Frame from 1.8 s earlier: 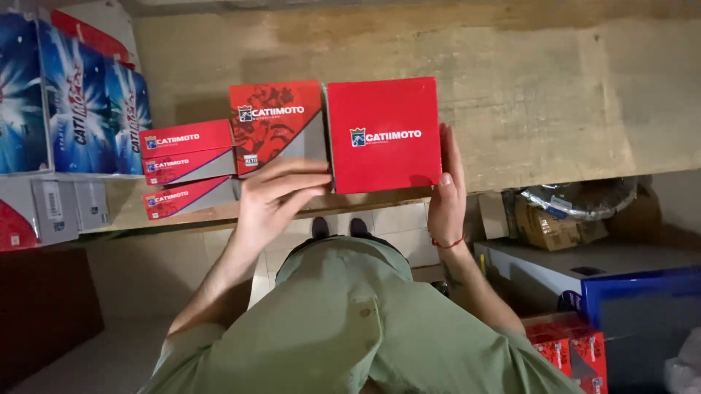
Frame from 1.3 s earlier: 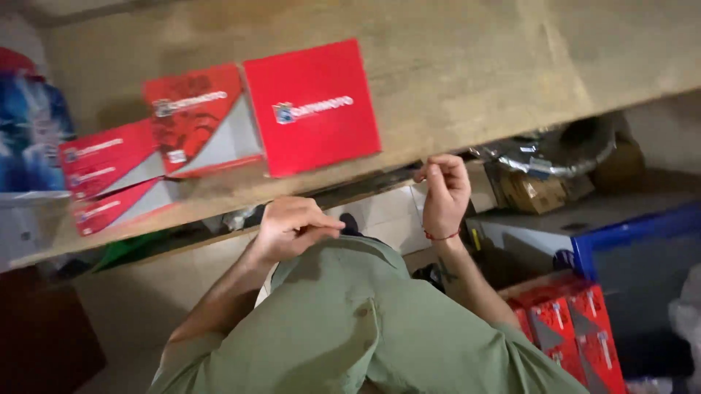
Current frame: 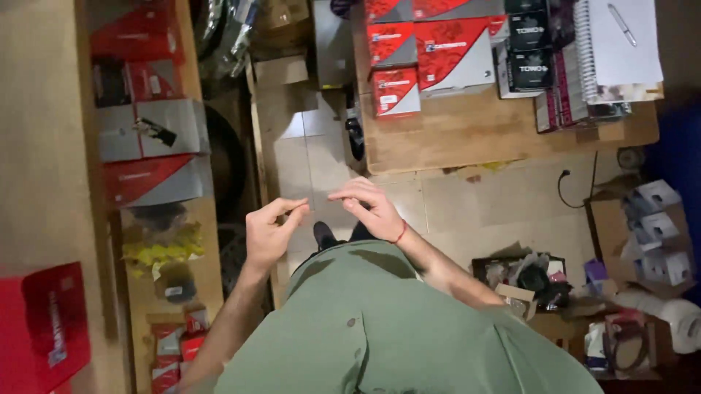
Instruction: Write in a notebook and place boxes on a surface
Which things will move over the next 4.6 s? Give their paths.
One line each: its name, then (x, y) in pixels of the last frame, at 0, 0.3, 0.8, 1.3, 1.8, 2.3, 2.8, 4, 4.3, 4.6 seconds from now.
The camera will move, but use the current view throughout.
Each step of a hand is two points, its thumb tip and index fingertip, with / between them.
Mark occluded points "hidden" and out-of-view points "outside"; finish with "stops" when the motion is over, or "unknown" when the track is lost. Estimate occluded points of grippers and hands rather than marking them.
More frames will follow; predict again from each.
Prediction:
red and grey Catiimoto box with barcode sticker: (395, 92) (395, 92) (395, 92) (406, 98) (403, 102) (403, 104) (463, 72) outside stops
left hand: (307, 207)/(308, 204) (372, 163)/(353, 180) (398, 122)/(401, 113) (393, 104)/(385, 98) (397, 103)/(390, 100) (395, 106)/(380, 109) (440, 83)/(427, 76) (682, 39)/(655, 29) stops
right hand: (344, 201)/(330, 198) (419, 173)/(406, 168) (484, 129)/(476, 125) (436, 115)/(432, 111) (410, 112)/(413, 117) (413, 113)/(418, 115) (481, 91)/(488, 87) outside stops

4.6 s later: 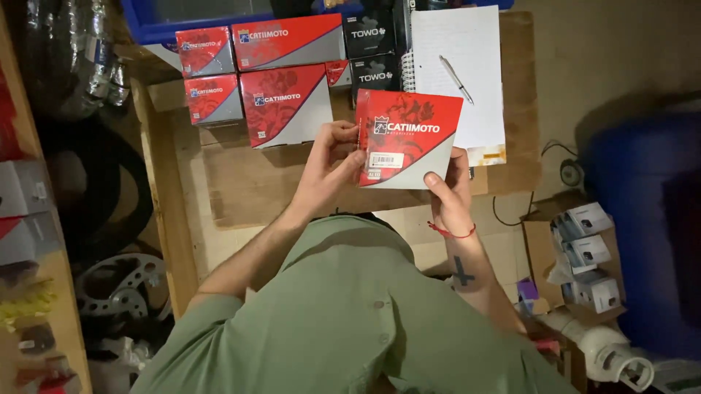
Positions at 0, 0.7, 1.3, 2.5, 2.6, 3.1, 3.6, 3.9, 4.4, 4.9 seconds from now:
red and grey Catiimoto box with barcode sticker: (407, 140) (380, 156) (419, 142) (444, 123) (445, 122) (442, 130) (442, 124) (456, 121) (472, 120) (452, 126)
silver pen: (457, 79) (457, 79) (457, 79) (509, 76) (520, 88) (481, 40) (468, 48) stops
left hand: (365, 156)/(357, 137) (353, 154)/(345, 136) (399, 147)/(378, 135) (423, 128)/(399, 111) (423, 129)/(399, 111) (418, 134)/(393, 119) (418, 130)/(395, 113) (435, 124)/(409, 106) (447, 133)/(429, 101) (416, 136)/(419, 115)
right hand: (424, 176)/(439, 153) (398, 178)/(408, 165) (437, 162)/(442, 146) (483, 95)/(490, 89) (490, 96)/(494, 94) (481, 67)/(481, 56) (478, 77)/(475, 75) (467, 128)/(467, 102) (475, 127)/(479, 97) (470, 129)/(468, 109)

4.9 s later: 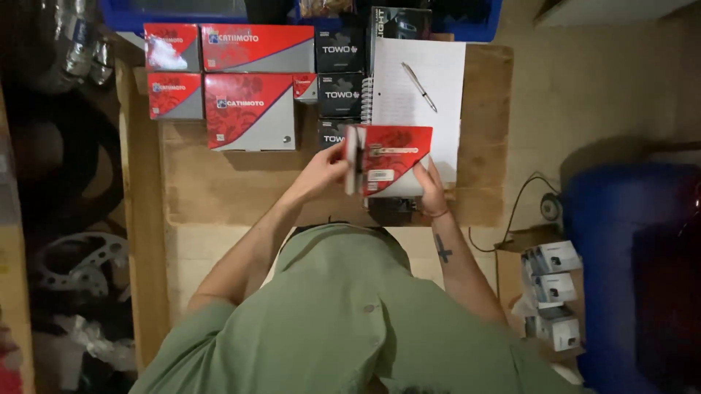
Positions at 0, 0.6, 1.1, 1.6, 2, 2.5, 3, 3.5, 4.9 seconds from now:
red and grey Catiimoto box with barcode sticker: (392, 161) (406, 155) (423, 147) (436, 140) (432, 150) (429, 142) (414, 137) (406, 137) (408, 139)
plastic-wrapped metal part: hidden (381, 153) (390, 148) (405, 140) (400, 142) (394, 145) hidden hidden hidden
left hand: (355, 166)/(364, 144) (336, 144)/(355, 111) (380, 167)/(387, 160) (397, 193)/(403, 115) (403, 206)/(418, 113) (388, 146)/(387, 126) (384, 125)/(386, 122) (373, 134)/(385, 127) (387, 151)/(384, 137)
right hand: (417, 164)/(420, 143) (436, 164)/(420, 151) (442, 151)/(431, 140) (453, 143)/(437, 137) (451, 145)/(429, 139) (448, 149)/(440, 134) (434, 137)/(457, 106) (423, 140)/(456, 94) (425, 157)/(459, 96)

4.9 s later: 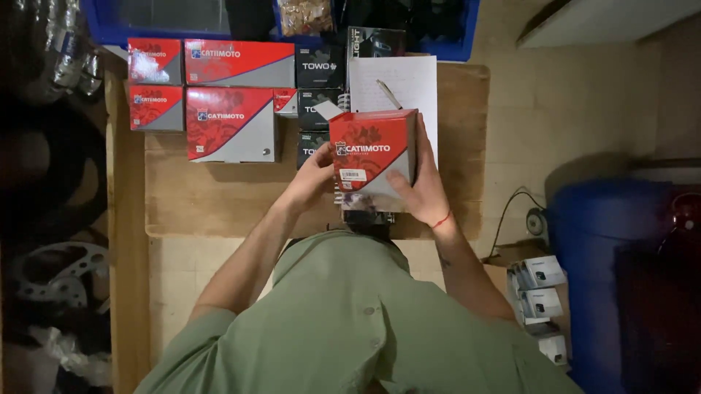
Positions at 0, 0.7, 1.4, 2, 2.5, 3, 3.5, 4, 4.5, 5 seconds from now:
red and grey Catiimoto box with barcode sticker: (372, 151) (398, 150) (385, 153) (388, 154) (390, 150) (389, 156) (387, 155) (391, 147) (387, 149) (387, 155)
plastic-wrapped metal part: hidden (344, 152) (343, 154) hidden hidden hidden hidden (365, 153) hidden hidden
left hand: (353, 162)/(352, 149) (337, 153)/(338, 149) (356, 158)/(347, 148) (353, 149)/(344, 133) (353, 227)/(363, 137) (355, 175)/(362, 122) (352, 186)/(355, 117) (331, 147)/(318, 107) (357, 180)/(346, 111) (353, 167)/(335, 113)
right hand: (385, 169)/(420, 110) (418, 154)/(428, 124) (404, 149)/(409, 142) (412, 161)/(399, 141) (421, 161)/(404, 140) (415, 158)/(397, 143) (416, 159)/(398, 143) (422, 156)/(411, 137) (416, 157)/(404, 139) (415, 159)/(408, 136)

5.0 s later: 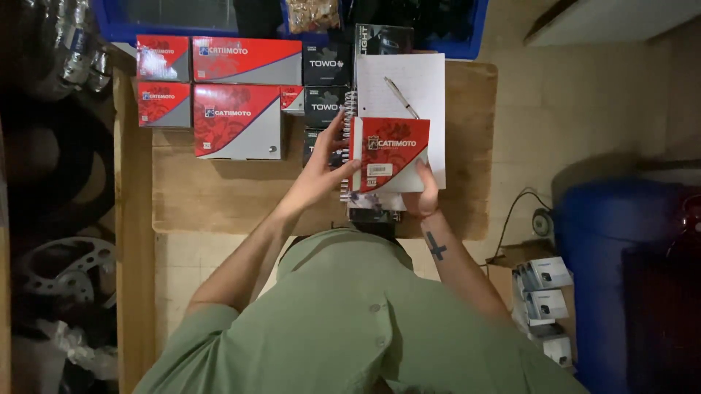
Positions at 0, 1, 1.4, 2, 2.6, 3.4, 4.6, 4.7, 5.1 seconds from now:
left hand: (357, 167)/(339, 112) (356, 156)/(355, 115) (358, 153)/(351, 108) (356, 160)/(349, 109) (362, 156)/(347, 113) (346, 151)/(350, 124) (355, 139)/(349, 106) (351, 139)/(343, 108) (354, 146)/(350, 125)
right hand: (420, 159)/(412, 136) (416, 163)/(407, 140) (419, 161)/(410, 137) (412, 161)/(408, 142) (402, 167)/(419, 141) (421, 167)/(421, 145) (414, 159)/(404, 137) stops

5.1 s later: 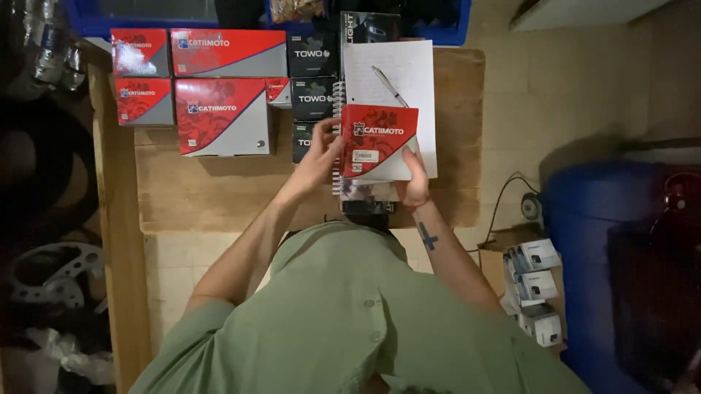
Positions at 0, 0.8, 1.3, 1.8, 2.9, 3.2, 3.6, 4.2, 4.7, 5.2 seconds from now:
red and grey Catiimoto box with barcode sticker: (379, 143) (358, 175) (366, 168) stops
silver pen: (390, 86) (390, 86) (390, 86) (384, 83) (429, 110) (420, 108) (420, 110) (418, 109) (418, 110) (425, 91)
left hand: (344, 141)/(338, 118) (337, 188)/(323, 148) (351, 177)/(332, 142) (362, 187)/(338, 151) (348, 207)/(353, 140) (352, 206)/(350, 138) (349, 206)/(345, 136) stops
right hand: (405, 149)/(406, 124) (391, 162)/(385, 145) (407, 110)/(406, 100) (390, 103)/(393, 95) (406, 116)/(404, 115) (395, 116)/(394, 112) (394, 121)/(396, 117) (391, 125)/(393, 120) (390, 126)/(393, 121) (400, 105)/(398, 99)

